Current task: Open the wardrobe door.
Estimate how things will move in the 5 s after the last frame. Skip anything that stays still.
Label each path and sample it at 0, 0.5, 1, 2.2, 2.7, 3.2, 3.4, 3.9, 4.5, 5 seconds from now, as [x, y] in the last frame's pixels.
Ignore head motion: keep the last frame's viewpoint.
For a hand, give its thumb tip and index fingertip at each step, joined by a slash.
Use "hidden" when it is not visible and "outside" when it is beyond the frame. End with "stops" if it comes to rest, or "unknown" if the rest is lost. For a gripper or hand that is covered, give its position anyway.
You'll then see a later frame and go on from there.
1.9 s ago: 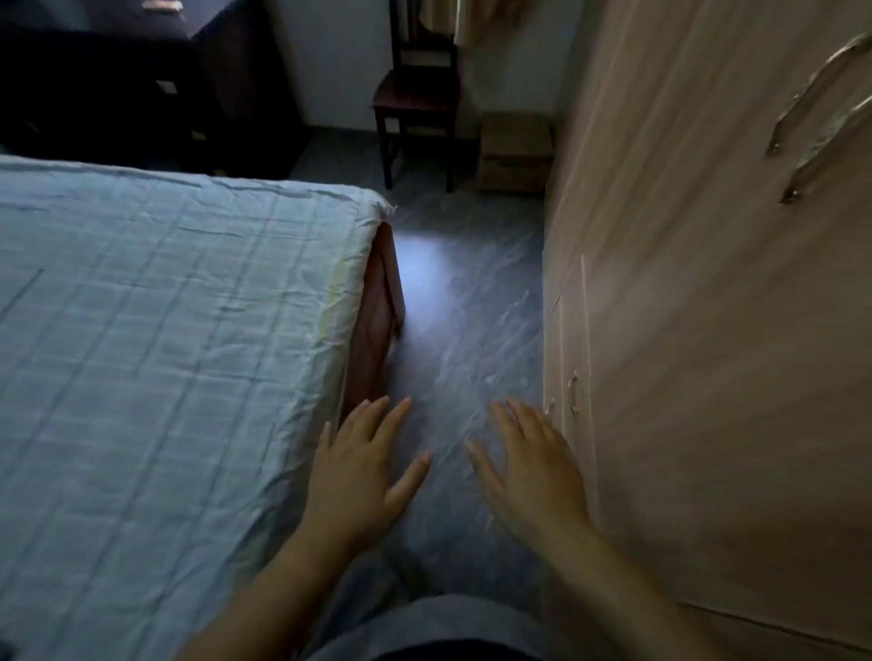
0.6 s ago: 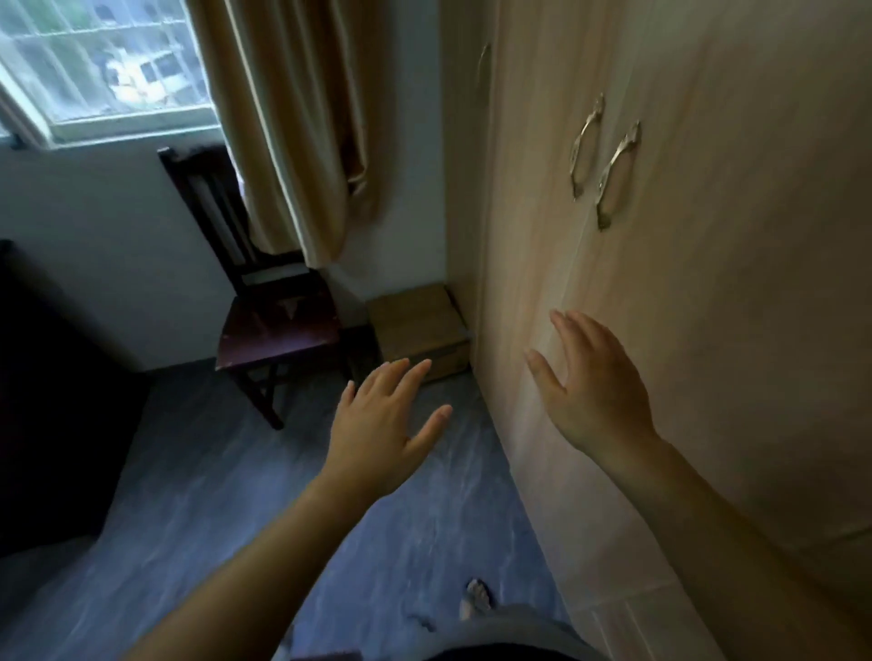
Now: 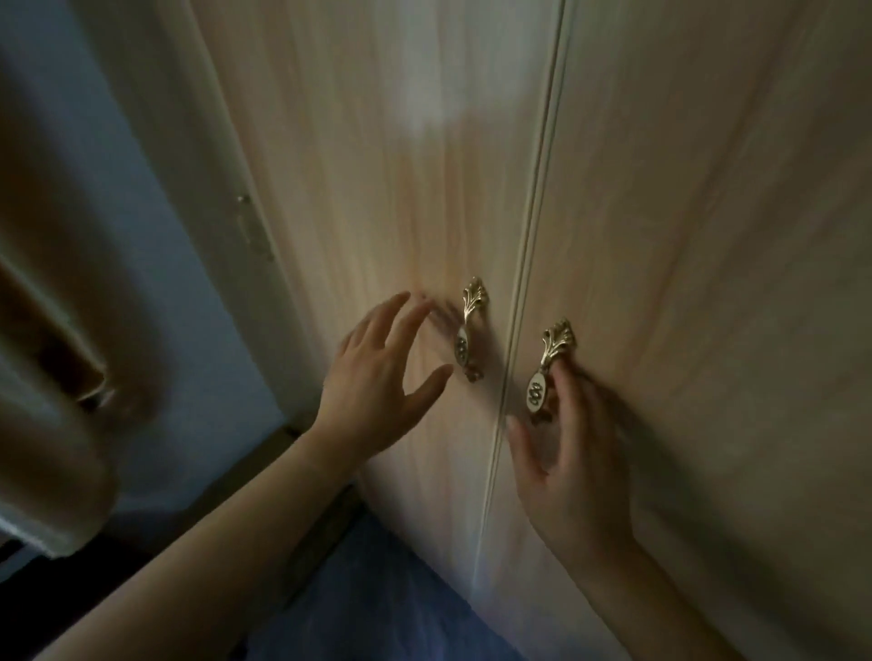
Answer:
wooden wardrobe door (right-hinged): [681, 300] [714, 369] [673, 458] hidden hidden hidden hidden hidden hidden hidden
wooden wardrobe door (left-hinged): [395, 245] [395, 245] [395, 245] [395, 245] [395, 245] [395, 245] [395, 245] [366, 167] [193, 223] outside
left hand: [454, 364]/[429, 293] [436, 349]/[449, 282] [380, 457]/[429, 392] unknown
right hand: [514, 414]/[557, 358] [512, 376]/[544, 354] [452, 543]/[477, 510] unknown

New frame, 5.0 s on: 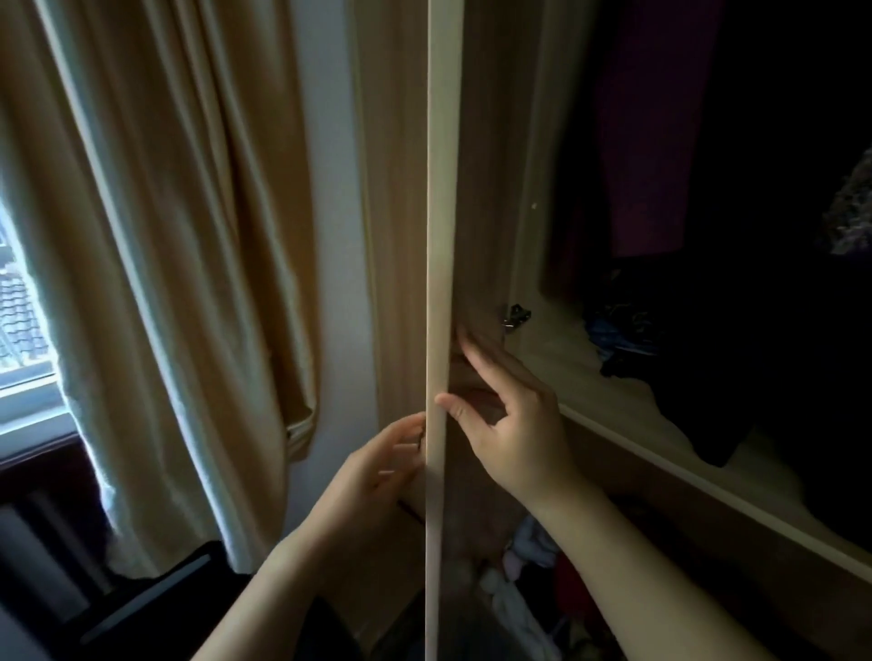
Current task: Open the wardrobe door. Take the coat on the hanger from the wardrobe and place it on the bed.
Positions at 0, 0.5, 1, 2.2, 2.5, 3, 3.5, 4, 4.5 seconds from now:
wooden wardrobe door (left-hinged): [470, 300] [392, 277] [382, 261] outside stops
magenta coat on teal hanger: [647, 136] [647, 136] [647, 136] [647, 136] [647, 136] outside outside outside outside
left hand: [421, 457]/[440, 422] [337, 431]/[344, 403] [302, 389]/[306, 363] [616, 123]/[600, 82] outside outside outside outside outside
right hand: [440, 392]/[465, 325] [325, 360]/[358, 299] [298, 332]/[315, 279] [696, 28]/outside outside outside outside outside outside

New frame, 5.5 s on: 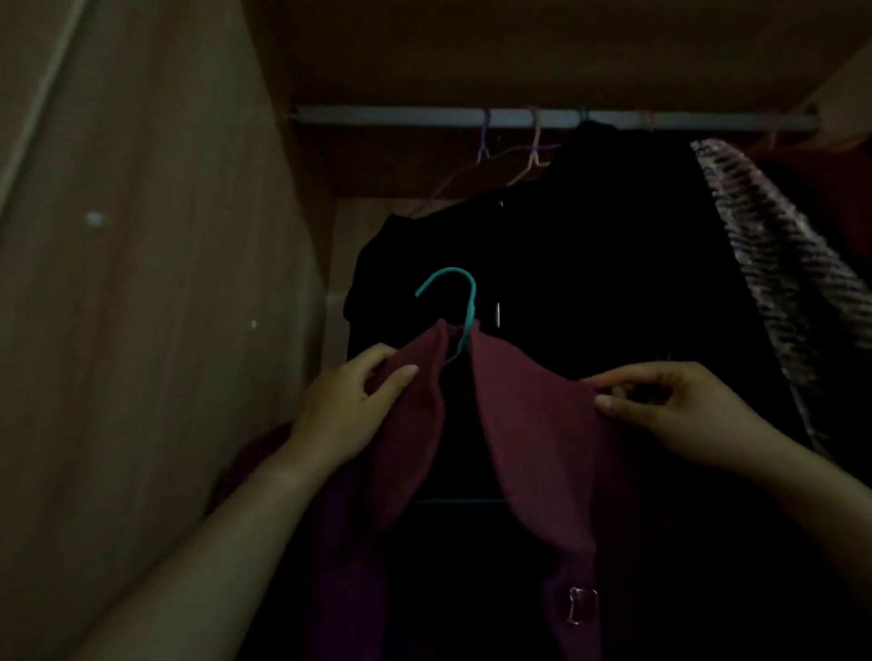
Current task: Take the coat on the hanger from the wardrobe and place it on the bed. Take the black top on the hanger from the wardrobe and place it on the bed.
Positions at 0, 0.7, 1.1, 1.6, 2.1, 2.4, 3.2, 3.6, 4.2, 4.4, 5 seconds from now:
black hoodie on purple hanger: [559, 286] [559, 286] [559, 286] [559, 286] [559, 286] [559, 286] [559, 286] [559, 286] [559, 286] [559, 286] [576, 413]

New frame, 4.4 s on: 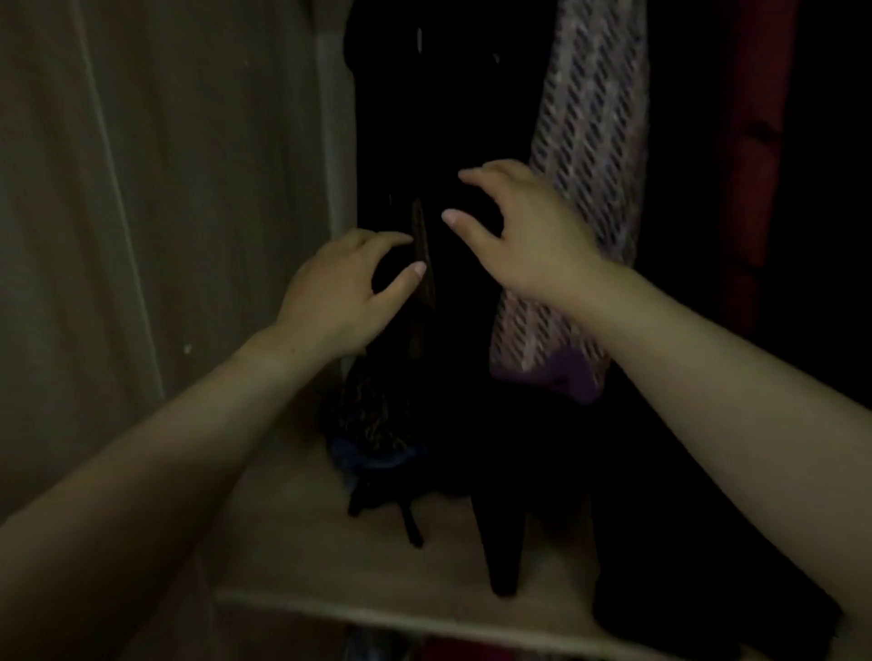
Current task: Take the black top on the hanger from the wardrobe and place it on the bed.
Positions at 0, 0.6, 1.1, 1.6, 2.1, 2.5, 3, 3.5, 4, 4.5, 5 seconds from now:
black hoodie on purple hanger: [443, 177] [456, 103] [459, 44] [452, 26] [408, 160] [393, 253] [217, 431] hidden hidden hidden hidden
left hand: [421, 266]/[409, 235] [411, 1]/outside outside outside [347, 26]/[351, 23] [329, 142]/[338, 145] [234, 263]/[248, 268] unknown
right hand: [448, 207]/[461, 164] outside outside outside [486, 36]/[478, 24] [469, 143]/[459, 130] [428, 296]/[413, 282] unknown

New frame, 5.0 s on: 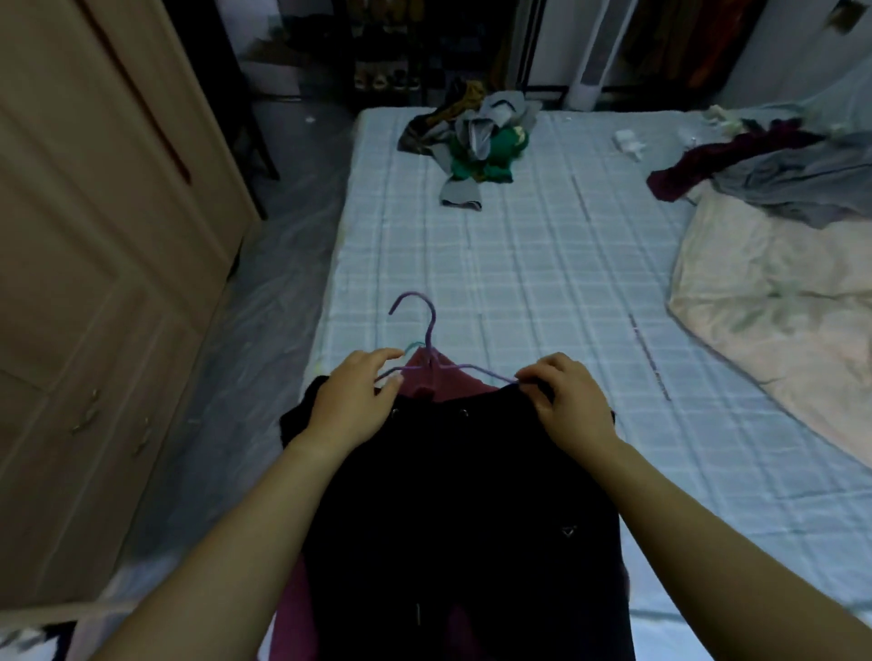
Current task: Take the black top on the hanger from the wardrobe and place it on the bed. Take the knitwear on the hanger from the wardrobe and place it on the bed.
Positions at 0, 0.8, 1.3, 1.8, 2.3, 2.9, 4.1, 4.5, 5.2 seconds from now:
black hoodie on purple hanger: [456, 518] [363, 548] stops
left hand: [399, 376]/[400, 358] outside unknown
right hand: [526, 388]/[518, 378] outside/[176, 626] unknown

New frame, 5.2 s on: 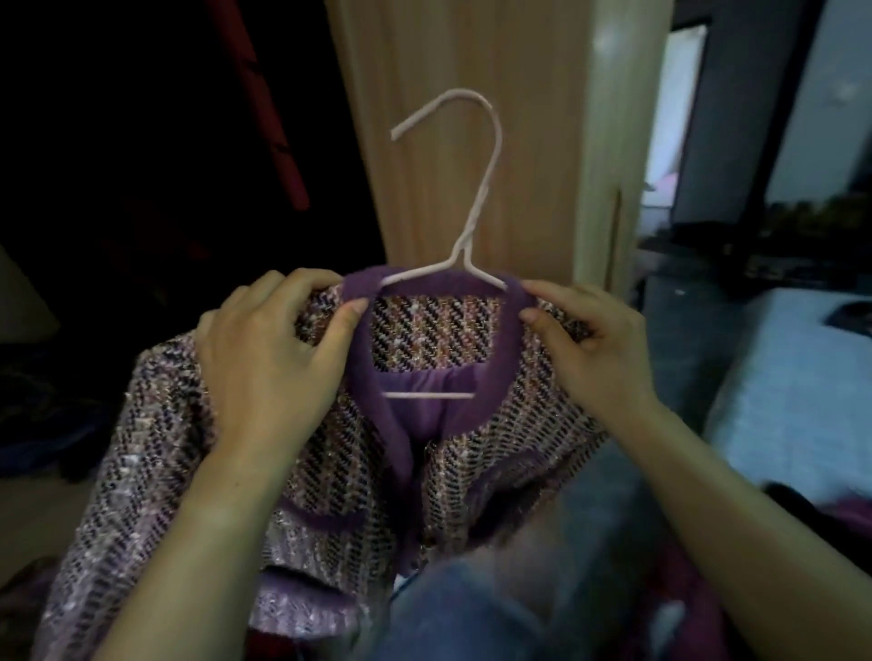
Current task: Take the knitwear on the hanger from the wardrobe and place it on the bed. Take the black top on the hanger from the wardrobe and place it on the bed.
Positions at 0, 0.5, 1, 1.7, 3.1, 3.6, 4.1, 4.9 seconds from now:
purple-trimmed knit jacket on pink hanger: [388, 463] outside outside outside hidden hidden hidden hidden
black top on teal hanger: [136, 150] [136, 150] [136, 150] [136, 150] [136, 150] [82, 10] outside [85, 81]
left hand: [360, 295]/[342, 282] outside outside outside [84, 102]/[53, 94] outside outside outside
right hand: [525, 310]/[522, 282] outside outside outside [111, 66]/[104, 37] outside outside [120, 20]/outside

